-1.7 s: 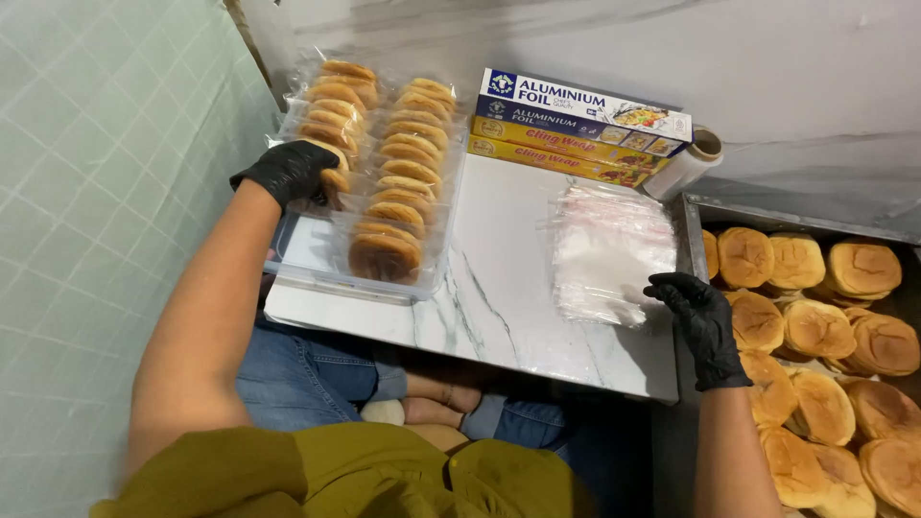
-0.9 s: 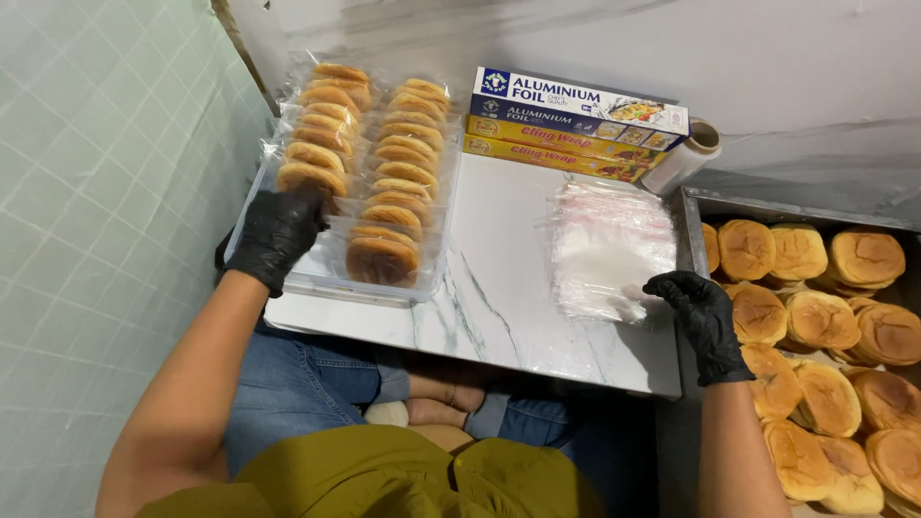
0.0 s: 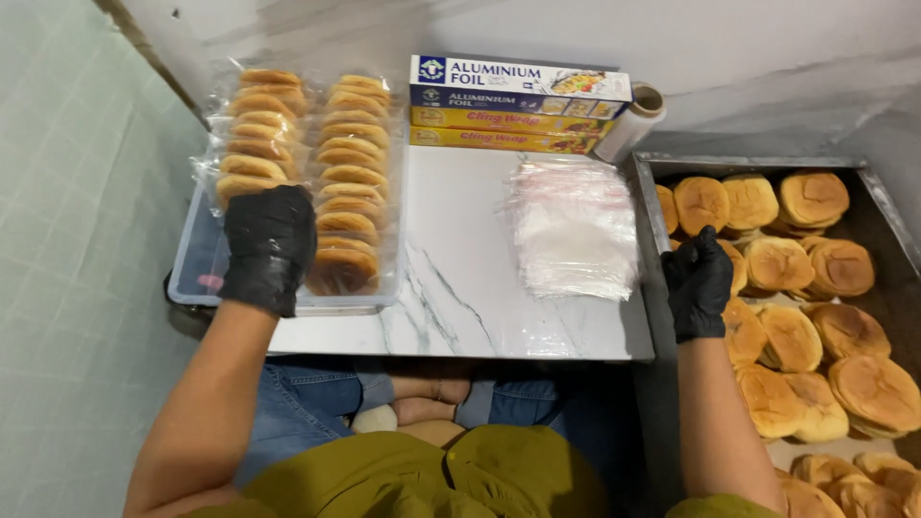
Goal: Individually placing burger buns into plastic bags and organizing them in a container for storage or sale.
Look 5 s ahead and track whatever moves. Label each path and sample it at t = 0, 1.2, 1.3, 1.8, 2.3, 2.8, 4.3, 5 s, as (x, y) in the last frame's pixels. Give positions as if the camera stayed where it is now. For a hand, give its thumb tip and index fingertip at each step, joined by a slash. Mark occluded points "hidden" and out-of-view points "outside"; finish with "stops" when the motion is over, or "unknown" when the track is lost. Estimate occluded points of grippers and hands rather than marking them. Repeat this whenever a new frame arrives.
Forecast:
clear plastic bag: hidden (589, 249) (595, 249) (599, 255) (601, 261) (602, 263) (585, 276) (590, 280)
left hand: (334, 222)/(331, 205) (631, 272)/(654, 235) (633, 285)/(656, 248) (590, 233)/(591, 202) (599, 231)/(595, 218) (587, 226)/(577, 219) (590, 217)/(591, 208) (573, 231)/(574, 229)
right hand: (704, 223)/(689, 255) (647, 247)/(663, 221) (640, 230)/(641, 220) (649, 227)/(653, 219) (651, 226)/(658, 221) (673, 227)/(698, 214) (641, 230)/(646, 224) (670, 231)/(669, 228)

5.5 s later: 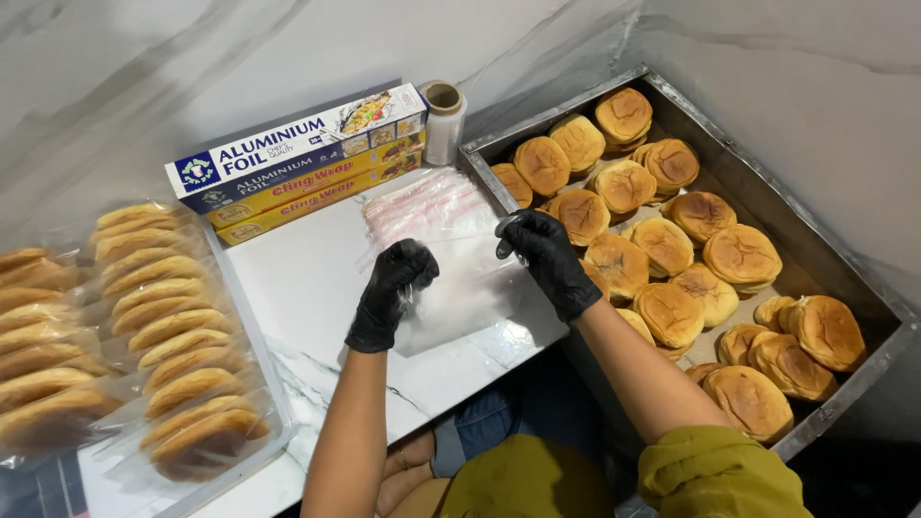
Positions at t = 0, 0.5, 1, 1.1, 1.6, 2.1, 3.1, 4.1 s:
clear plastic bag: (463, 288) (478, 269) (465, 296) (466, 300) (475, 291) (475, 294) stops
large golden burger bun: (830, 331) (830, 331) (830, 331) (830, 331) (830, 331) (830, 331) (814, 327) (666, 240)
left hand: (430, 252)/(427, 257) (446, 247)/(442, 241) (452, 252)/(447, 228) (451, 255)/(443, 246) (441, 260)/(434, 247) (441, 266)/(434, 250) (443, 264)/(437, 269) (445, 257)/(438, 267)
right hand: (504, 226)/(504, 224) (531, 204)/(530, 200) (507, 223)/(509, 217) (504, 224)/(506, 217) (501, 228)/(501, 224) (541, 217)/(542, 199) (836, 294)/(847, 289) (651, 254)/(679, 212)

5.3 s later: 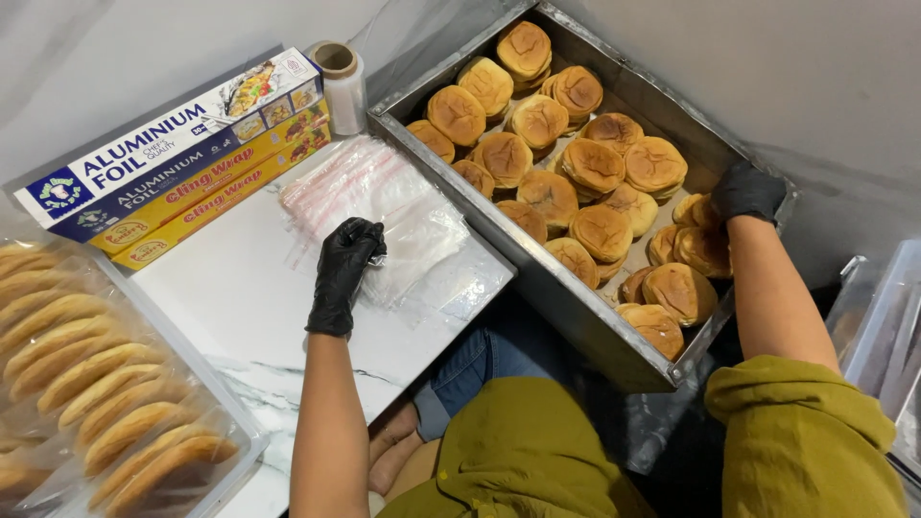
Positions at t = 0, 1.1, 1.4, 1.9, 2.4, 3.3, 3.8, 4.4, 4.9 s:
large golden burger bun: (593, 165) (593, 165) (593, 165) (589, 162) (589, 165) (421, 201) (398, 217) stops
golden burger bun: (712, 211) (624, 131) stops
left hand: (381, 226)/(374, 244) (384, 229)/(382, 241) (384, 228)/(378, 247) (387, 229)/(384, 239) (388, 230)/(385, 234) (386, 232)/(379, 215) (395, 214)/(390, 211) (385, 211)/(381, 204) (384, 216)/(380, 204)
right hand: (730, 187)/(734, 182) (693, 233)/(668, 214) (716, 239)/(670, 230) (581, 187)/(592, 145) (578, 175)/(621, 128) (421, 173)/(424, 168) (407, 231)/(397, 173) (413, 218)/(410, 193) (524, 124)/(534, 128)

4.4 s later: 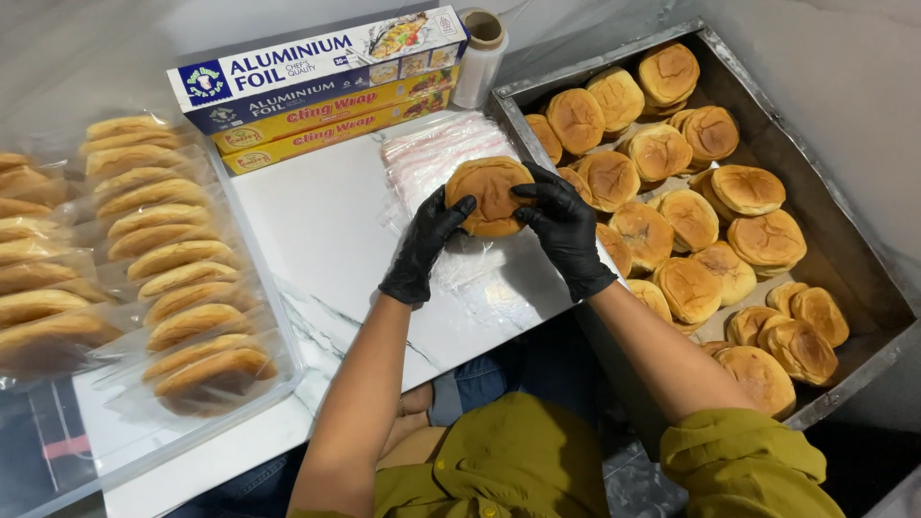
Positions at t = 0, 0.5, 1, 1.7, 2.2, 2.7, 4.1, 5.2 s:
left hand: (489, 194)/(484, 185) (483, 198)/(480, 185) (481, 200)/(480, 187) (498, 199)/(485, 200) (506, 214)/(484, 209) (501, 206)/(487, 204) (503, 205)/(485, 203) (468, 198)/(479, 198)
right hand: (509, 209)/(515, 184) (652, 150)/(661, 157) (610, 166)/(612, 151) (490, 212)/(518, 162) (485, 221)/(524, 171) (624, 163)/(627, 150) (490, 232)/(522, 160) (505, 212)/(506, 210)

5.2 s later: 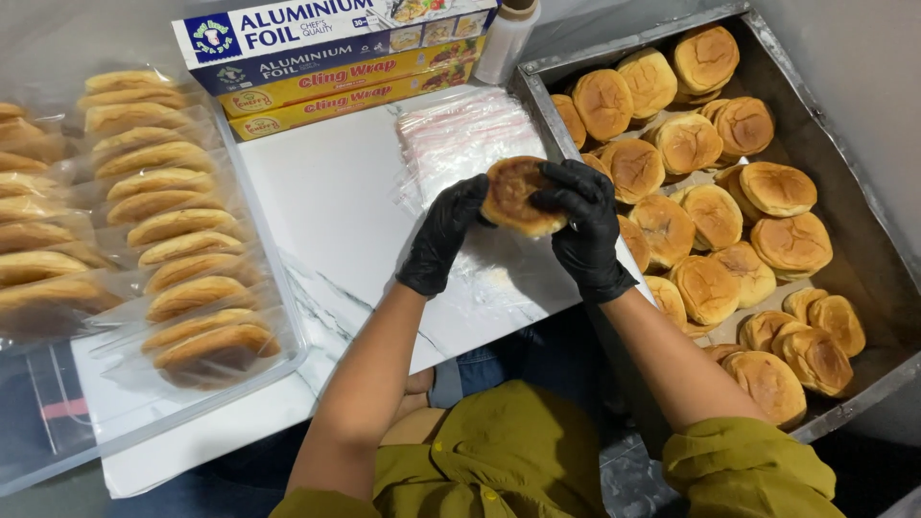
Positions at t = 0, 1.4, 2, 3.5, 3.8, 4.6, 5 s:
clear plastic bag: (504, 260) (512, 259) (513, 262) (507, 255) (515, 239) (507, 237) (503, 252)
large golden burger bun: (524, 196) (587, 146) (542, 180) (518, 232) (517, 226) (505, 226) (504, 251)
left hand: (490, 181)/(500, 181) (497, 217)/(492, 199) (502, 233)/(501, 222) (505, 199)/(485, 192) (504, 202)/(473, 204) (492, 180)/(472, 198) (503, 188)/(486, 206)
right hand: (527, 199)/(529, 196) (572, 171)/(589, 130) (554, 172)/(558, 140) (523, 211)/(516, 184) (530, 197)/(527, 160) (554, 178)/(552, 179) (524, 205)/(522, 195)

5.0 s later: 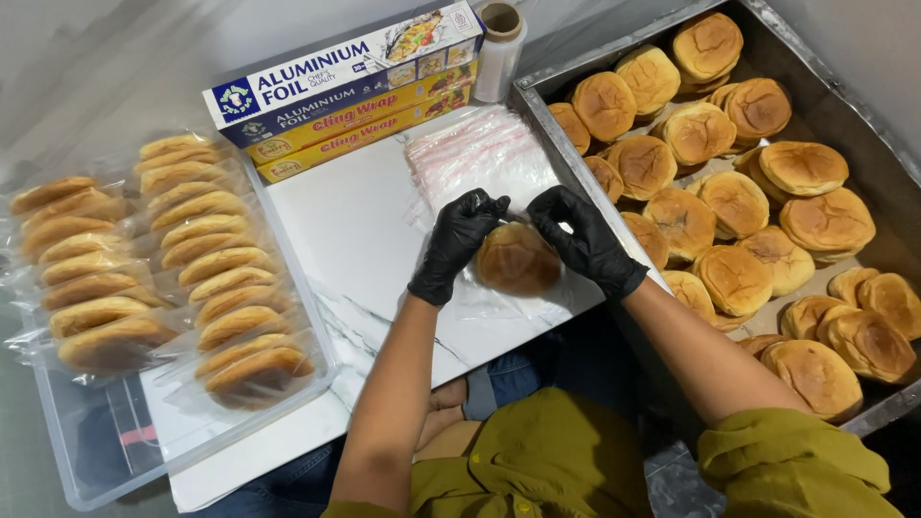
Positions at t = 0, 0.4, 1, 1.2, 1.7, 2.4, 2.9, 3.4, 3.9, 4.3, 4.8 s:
clear plastic bag: (517, 262) (512, 263) (540, 235) (541, 232) (531, 218) (520, 241) (513, 240) (507, 255) (501, 261) (524, 219) (529, 184)
large golden burger bun: (517, 260) (513, 260) (542, 225) (544, 226) (531, 226) (519, 248) (508, 249) (502, 264) (498, 270) (521, 222) (514, 188)
left hand: (511, 200)/(496, 219) (505, 195)/(489, 211) (534, 218)/(532, 202) (518, 219)/(528, 198) (498, 201)/(513, 185) (505, 203)/(519, 193) (489, 193)/(511, 184) (498, 213)/(516, 214) (517, 211)/(529, 207) (439, 150)/(483, 169) (505, 198)/(490, 161)
right hand: (530, 214)/(528, 205) (509, 251)/(518, 204) (546, 188)/(562, 178) (555, 180)/(570, 173) (582, 170)/(582, 169) (544, 208)/(546, 199) (595, 177)/(574, 181) (529, 247)/(529, 219) (526, 259)/(528, 243) (561, 193)/(557, 198) (577, 190)/(575, 175)

